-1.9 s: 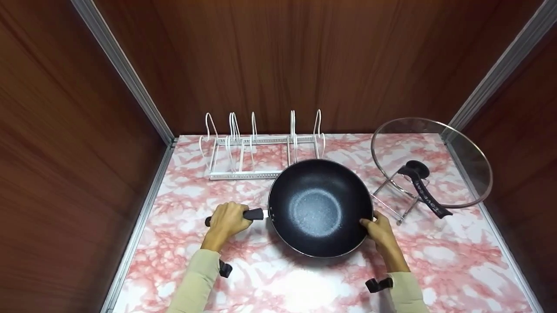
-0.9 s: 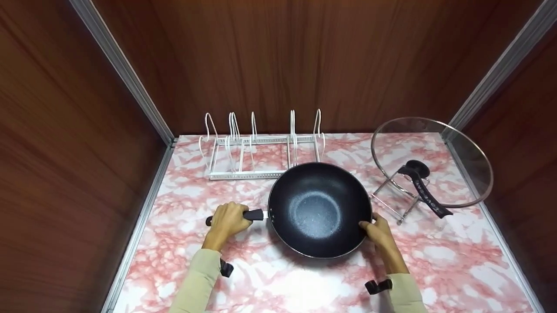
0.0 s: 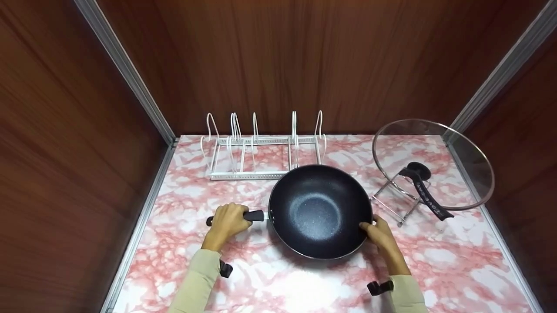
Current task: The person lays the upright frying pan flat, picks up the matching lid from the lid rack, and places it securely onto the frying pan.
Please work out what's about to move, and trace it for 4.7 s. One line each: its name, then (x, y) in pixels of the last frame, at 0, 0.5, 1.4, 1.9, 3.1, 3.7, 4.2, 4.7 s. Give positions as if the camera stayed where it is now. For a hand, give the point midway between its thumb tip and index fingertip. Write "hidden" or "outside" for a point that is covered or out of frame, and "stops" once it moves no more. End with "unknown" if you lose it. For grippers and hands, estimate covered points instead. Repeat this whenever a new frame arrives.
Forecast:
left hand: (250, 218) (251, 217) (260, 215) (262, 205) (286, 189) (304, 182) (318, 178) (333, 176)
right hand: (366, 217) (366, 216) (373, 211) (378, 209) (379, 192) (382, 185) (387, 179) (388, 174)

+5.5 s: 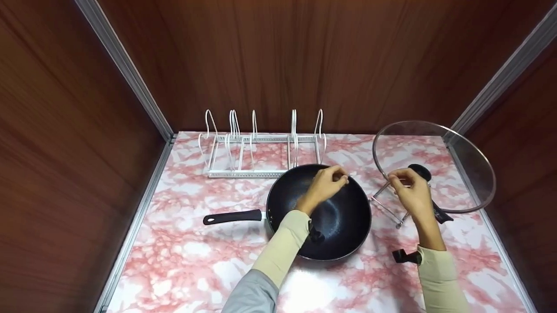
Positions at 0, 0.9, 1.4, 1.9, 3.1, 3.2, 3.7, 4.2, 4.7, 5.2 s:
left hand: (351, 174) (374, 175) (379, 175) (384, 175) (395, 182) stops
right hand: (394, 173) (409, 176) (419, 176) (425, 177) (418, 186) stops

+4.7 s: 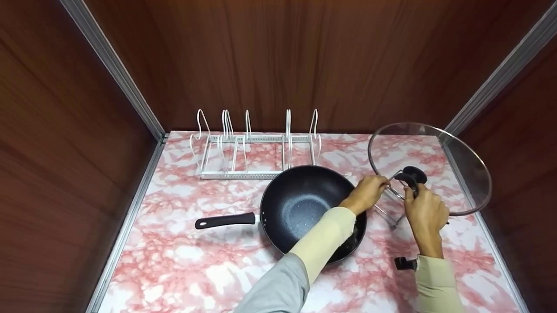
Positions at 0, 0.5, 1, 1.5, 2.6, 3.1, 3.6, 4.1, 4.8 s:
glass lid with black handle: (426, 170) (428, 169) (427, 169) (430, 168) (434, 164) (435, 161) (436, 160) (438, 159) (442, 158)
right hand: (416, 187) (416, 187) (416, 186) (419, 185) (423, 182) (423, 180) (423, 179) (425, 178) (427, 176)

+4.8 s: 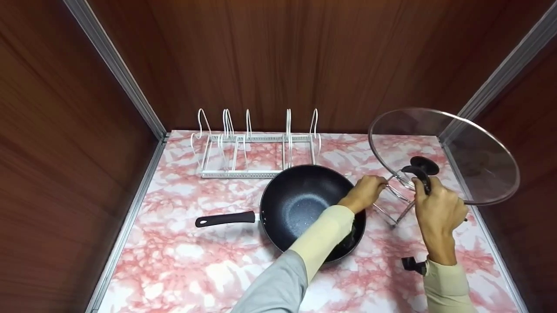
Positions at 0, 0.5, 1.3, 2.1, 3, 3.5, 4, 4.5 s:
glass lid with black handle: (440, 158) (444, 157) (443, 156) (444, 154) (436, 155) (425, 158) (417, 162) (409, 168)
left hand: (391, 183) (392, 183) (388, 180) (381, 176) (367, 170) (357, 170) (347, 169) (341, 167)
right hand: (426, 176) (428, 176) (428, 176) (430, 176) (427, 173) (421, 175) (416, 176) (412, 179)

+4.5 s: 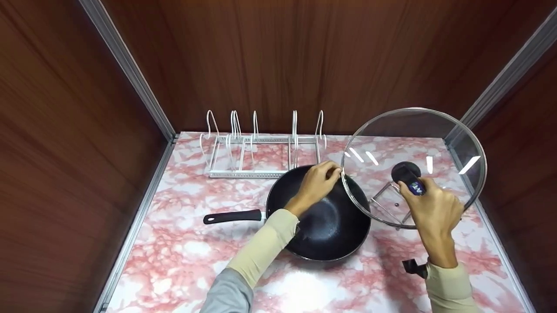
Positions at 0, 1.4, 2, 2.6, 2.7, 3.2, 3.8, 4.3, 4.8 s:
glass lid with black handle: (413, 169) (388, 179) (377, 184) (367, 190) (365, 192) (360, 196) (355, 199) (349, 202) (343, 203)
left hand: (345, 168) (320, 169) (307, 170) (295, 173) (293, 173) (282, 177) (270, 185) (263, 189) (260, 196)
right hand: (415, 179) (397, 186) (387, 189) (378, 191) (377, 192) (371, 194) (365, 194) (359, 194) (350, 193)

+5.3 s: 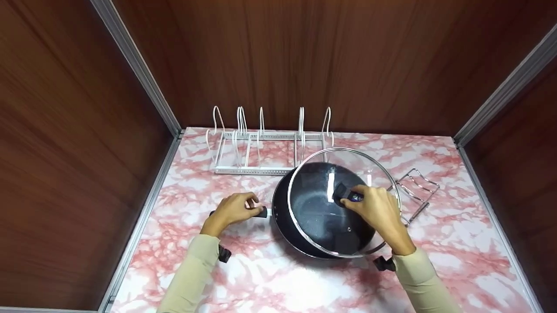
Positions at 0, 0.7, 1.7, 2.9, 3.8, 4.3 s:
glass lid with black handle: (344, 202) (334, 204) (326, 208) stops
left hand: (265, 203) (259, 215) stops
right hand: (351, 192) (339, 193) (331, 196) stops

